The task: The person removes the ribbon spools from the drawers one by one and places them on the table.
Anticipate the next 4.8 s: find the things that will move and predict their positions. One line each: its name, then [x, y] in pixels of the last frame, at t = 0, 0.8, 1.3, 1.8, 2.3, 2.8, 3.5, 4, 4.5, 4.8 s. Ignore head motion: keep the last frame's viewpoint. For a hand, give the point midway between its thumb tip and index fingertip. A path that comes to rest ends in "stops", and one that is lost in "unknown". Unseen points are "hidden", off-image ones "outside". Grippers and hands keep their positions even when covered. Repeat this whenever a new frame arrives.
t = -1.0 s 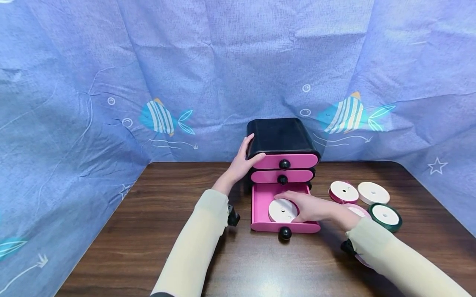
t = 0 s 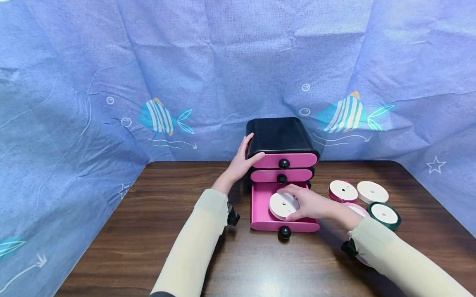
cream-white ribbon spool: [284, 205] [301, 202] [319, 202] [350, 214] [386, 224] [410, 236] [412, 245] [405, 245] stops
right hand: [282, 207] [297, 203] [315, 203] [349, 216] [386, 228] [411, 239] [413, 246] [405, 246] [400, 226] [370, 215]

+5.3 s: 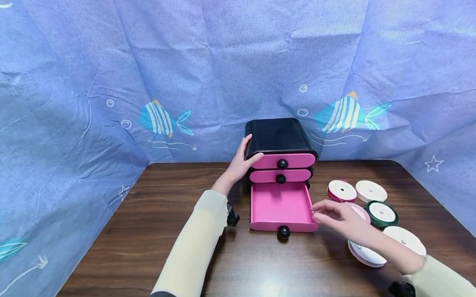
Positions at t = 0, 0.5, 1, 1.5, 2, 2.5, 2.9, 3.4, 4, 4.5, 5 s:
pink drawer with black knob: [283, 210] [283, 210] [283, 210] [283, 210] [283, 208] [283, 204] [282, 203] [281, 203] [279, 194] [279, 190] [279, 189]
right hand: [314, 214] [298, 226] [289, 240] [283, 237] [282, 235] [283, 224] [282, 220] [282, 221] [279, 203] [278, 196] [278, 194]

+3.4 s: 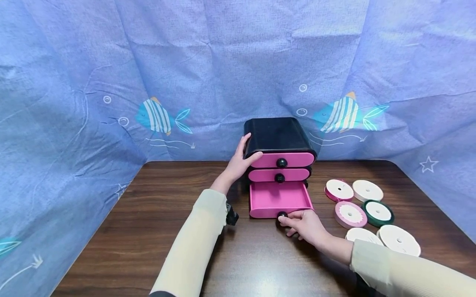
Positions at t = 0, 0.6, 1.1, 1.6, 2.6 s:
pink drawer with black knob: [280, 202] [278, 193] [278, 189] stops
right hand: [281, 220] [278, 202] [277, 196] [276, 193] [281, 201]

